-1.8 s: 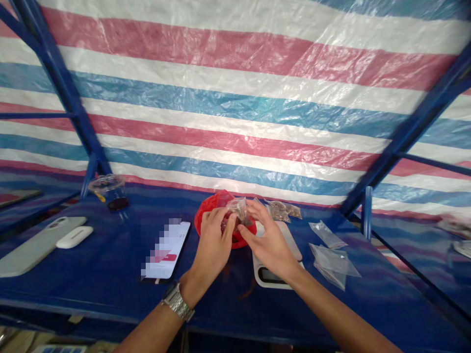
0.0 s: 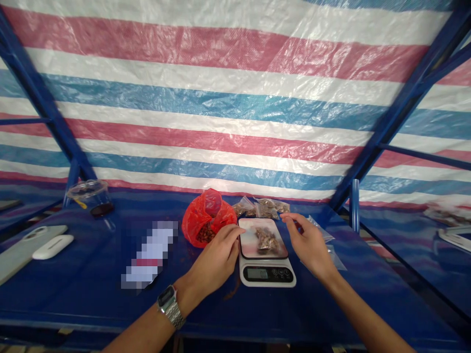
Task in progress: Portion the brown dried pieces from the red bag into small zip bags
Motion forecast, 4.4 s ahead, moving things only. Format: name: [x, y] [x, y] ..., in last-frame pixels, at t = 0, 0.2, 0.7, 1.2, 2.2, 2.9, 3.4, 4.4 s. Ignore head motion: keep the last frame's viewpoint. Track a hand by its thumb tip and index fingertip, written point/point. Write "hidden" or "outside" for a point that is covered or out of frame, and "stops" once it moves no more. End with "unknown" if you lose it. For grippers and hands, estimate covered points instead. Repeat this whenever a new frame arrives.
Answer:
small zip bag of brown pieces: [264, 239] [264, 239] [265, 239] [247, 239] [245, 242] [248, 241] [252, 242] [280, 210]
left hand: [238, 240]/[250, 231] [239, 241]/[254, 232] [240, 235]/[250, 234] [243, 226]/[247, 223] [238, 231]/[246, 229] [242, 231]/[251, 227] [252, 235]/[254, 237] [241, 234]/[237, 217]
right hand: [286, 217]/[280, 216] [279, 219]/[274, 218] [263, 229]/[265, 219] [253, 229]/[249, 223] [254, 230]/[252, 233] [253, 230]/[246, 227] [253, 230]/[251, 233] [293, 202]/[288, 204]

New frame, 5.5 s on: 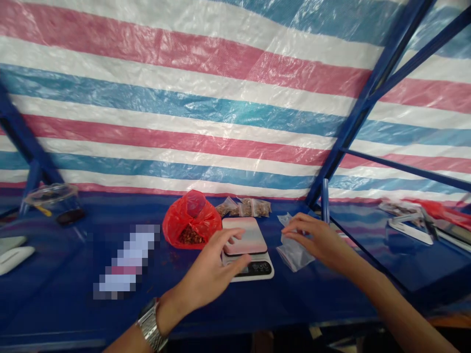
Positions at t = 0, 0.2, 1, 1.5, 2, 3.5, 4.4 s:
small clear zip bag: [294, 249] [243, 289] [182, 238] hidden hidden [173, 237] [175, 232]
small clear scoop cup: [195, 205] [195, 205] [190, 212] [196, 223] [204, 228] hidden hidden
left hand: [247, 258]/[243, 235] [263, 274]/[262, 249] [181, 240]/[179, 242] [203, 264]/[204, 258] [202, 263]/[204, 257] [175, 231]/[170, 234] [176, 236]/[176, 229]
right hand: [283, 235]/[279, 238] [246, 259]/[236, 266] [190, 215]/[197, 215] [194, 233]/[196, 226] [211, 227]/[200, 234] [205, 240]/[195, 231] [211, 224]/[201, 220]

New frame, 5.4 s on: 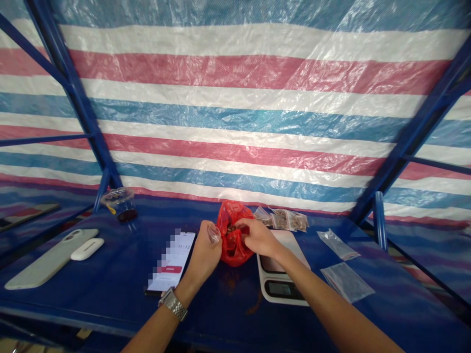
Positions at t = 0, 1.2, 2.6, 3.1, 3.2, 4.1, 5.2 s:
small clear zip bag: [213, 235] [225, 235] [210, 237] [210, 237] [209, 236] [225, 234] [221, 241]
left hand: [218, 236]/[216, 232] [233, 235]/[230, 232] [212, 243]/[212, 231] [215, 243]/[217, 234] [215, 243]/[216, 233] [229, 235]/[228, 229] [218, 248]/[220, 237]
right hand: [245, 239]/[232, 230] [237, 232]/[224, 232] [248, 241]/[236, 233] [244, 243]/[232, 233] [244, 244]/[231, 235] [237, 233]/[223, 228] [249, 236]/[237, 227]

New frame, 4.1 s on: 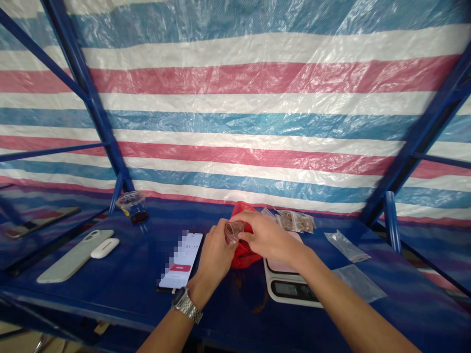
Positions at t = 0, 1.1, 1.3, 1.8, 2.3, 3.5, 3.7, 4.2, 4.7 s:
small clear zip bag: [231, 234] [227, 241] [223, 239] [218, 244] [221, 244] [212, 225] [225, 228] [234, 235] [236, 253]
small clear scoop cup: [237, 228] [245, 232] [246, 234] [245, 237] [245, 235] [250, 222] [247, 215] [237, 228] [247, 228]
left hand: [235, 235]/[234, 230] [225, 248]/[227, 238] [223, 245]/[224, 234] [225, 240]/[220, 234] [227, 241]/[223, 236] [224, 220]/[216, 214] [233, 223]/[229, 218] [242, 232]/[236, 226] [230, 246]/[229, 243]
right hand: [243, 233]/[229, 229] [255, 237]/[243, 228] [258, 236]/[244, 229] [256, 239]/[241, 233] [254, 239]/[243, 230] [254, 227]/[246, 220] [249, 223]/[239, 216] [249, 228]/[228, 224] [256, 231]/[245, 225]

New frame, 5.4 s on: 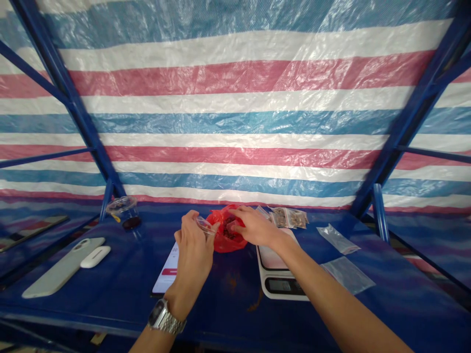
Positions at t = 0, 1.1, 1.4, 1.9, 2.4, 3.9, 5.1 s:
small clear zip bag: [206, 227] [284, 230] [284, 245] [286, 247] [286, 247] [255, 242] [268, 247]
left hand: [212, 224]/[199, 214] [262, 251]/[251, 227] [242, 243]/[247, 232] [254, 250]/[258, 238] [257, 256]/[266, 263] [248, 229]/[251, 229] [264, 235]/[265, 234]
right hand: [234, 226]/[225, 211] [285, 235]/[281, 226] [283, 241]/[278, 228] [299, 222]/[291, 220] [293, 225]/[285, 224] [265, 233]/[263, 238] [272, 231]/[273, 240]

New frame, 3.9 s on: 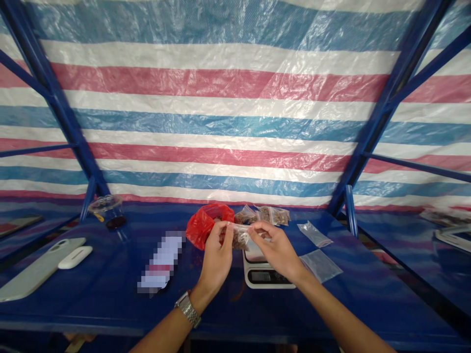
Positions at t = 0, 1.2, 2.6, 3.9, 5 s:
small clear zip bag: [238, 237] [251, 241] [273, 215] [265, 216] [265, 216]
small clear zip bag: hidden hidden hidden [249, 250] [237, 260]
left hand: [233, 225]/[236, 225] [247, 230]/[248, 230] [222, 220]/[229, 217] [253, 267]/[254, 237] [243, 258]/[244, 232]
right hand: [248, 228]/[247, 234] [254, 226]/[255, 234] [281, 210]/[274, 208] [255, 247]/[262, 247] [246, 252]/[235, 260]

